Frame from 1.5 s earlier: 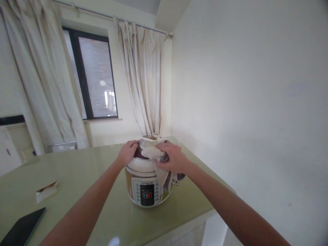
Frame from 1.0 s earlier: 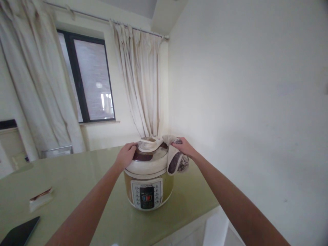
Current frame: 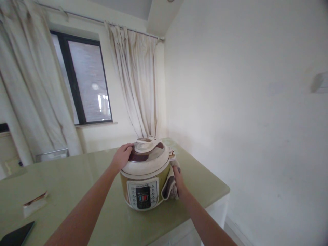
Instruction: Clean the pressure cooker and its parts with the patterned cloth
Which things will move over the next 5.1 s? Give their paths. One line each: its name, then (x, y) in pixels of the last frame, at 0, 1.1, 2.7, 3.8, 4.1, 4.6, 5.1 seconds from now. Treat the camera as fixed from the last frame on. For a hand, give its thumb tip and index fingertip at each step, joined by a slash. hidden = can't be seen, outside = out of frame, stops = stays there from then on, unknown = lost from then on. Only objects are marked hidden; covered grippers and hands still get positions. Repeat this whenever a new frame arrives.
beige patterned cloth: hidden (140, 188) (144, 208) (142, 224) (143, 219) (148, 224) (152, 234)
left hand: (130, 146)/(134, 145) (130, 148)/(135, 146) (133, 150)/(131, 147) (139, 208)/(142, 197) (135, 227)/(134, 199) (128, 236)/(128, 194) (132, 238)/(131, 206)

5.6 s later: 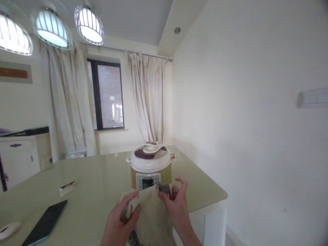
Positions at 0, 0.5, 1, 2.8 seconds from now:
beige patterned cloth: (150, 215) (151, 166) (153, 162) hidden
left hand: (142, 207)/(136, 192) (139, 156)/(132, 144) (159, 162)/(152, 151) unknown
right hand: (160, 192)/(170, 178) (160, 158)/(158, 152) (154, 139)/(158, 139) (149, 137)/(149, 140)

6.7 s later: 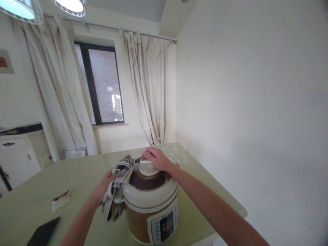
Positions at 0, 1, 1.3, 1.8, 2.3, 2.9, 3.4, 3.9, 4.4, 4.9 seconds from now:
beige patterned cloth: (118, 186) (132, 191) (137, 193) (132, 182) (136, 186) (141, 196) (175, 237) (214, 221) (171, 180) hidden
right hand: (143, 152)/(145, 158) (145, 149)/(144, 149) (144, 150)/(143, 150) (144, 150)/(143, 149) (146, 148)/(142, 149) (142, 153)/(146, 146) outside/(182, 217) (218, 208)/(216, 200) (164, 171)/(169, 157) unknown

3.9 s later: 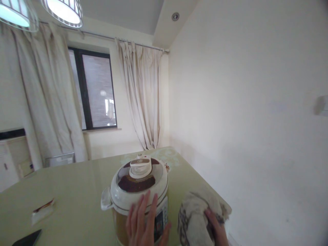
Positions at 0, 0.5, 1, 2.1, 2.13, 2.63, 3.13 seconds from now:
beige patterned cloth: (199, 217) (161, 181) hidden (165, 174) (165, 173) (167, 169) (164, 172)
left hand: (161, 218)/(156, 197) (141, 206)/(139, 194) (135, 201)/(133, 188) (146, 153)/(146, 159) stops
right hand: (202, 205)/(201, 198) (154, 173)/(159, 160) unknown

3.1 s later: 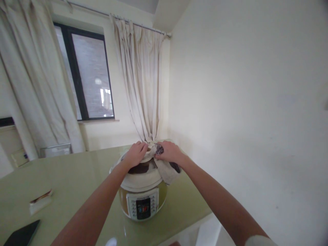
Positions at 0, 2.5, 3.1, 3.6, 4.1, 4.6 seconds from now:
beige patterned cloth: (166, 165) (161, 204) (135, 210) (143, 184) (162, 171) hidden
right hand: (154, 158)/(155, 148) (154, 200)/(164, 183) (129, 229)/(126, 222) (137, 180)/(145, 163) (157, 162)/(161, 153) unknown

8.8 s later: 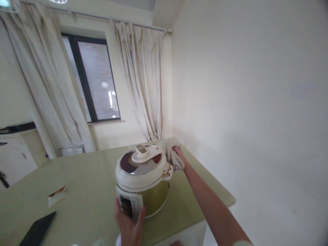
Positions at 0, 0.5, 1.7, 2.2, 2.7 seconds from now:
beige patterned cloth: hidden (176, 172) (147, 163) (129, 193) (155, 212)
left hand: (138, 204)/(115, 196) (128, 195)/(121, 182) (124, 191)/(124, 183) (104, 207)/(110, 194) (156, 207)/(137, 196)

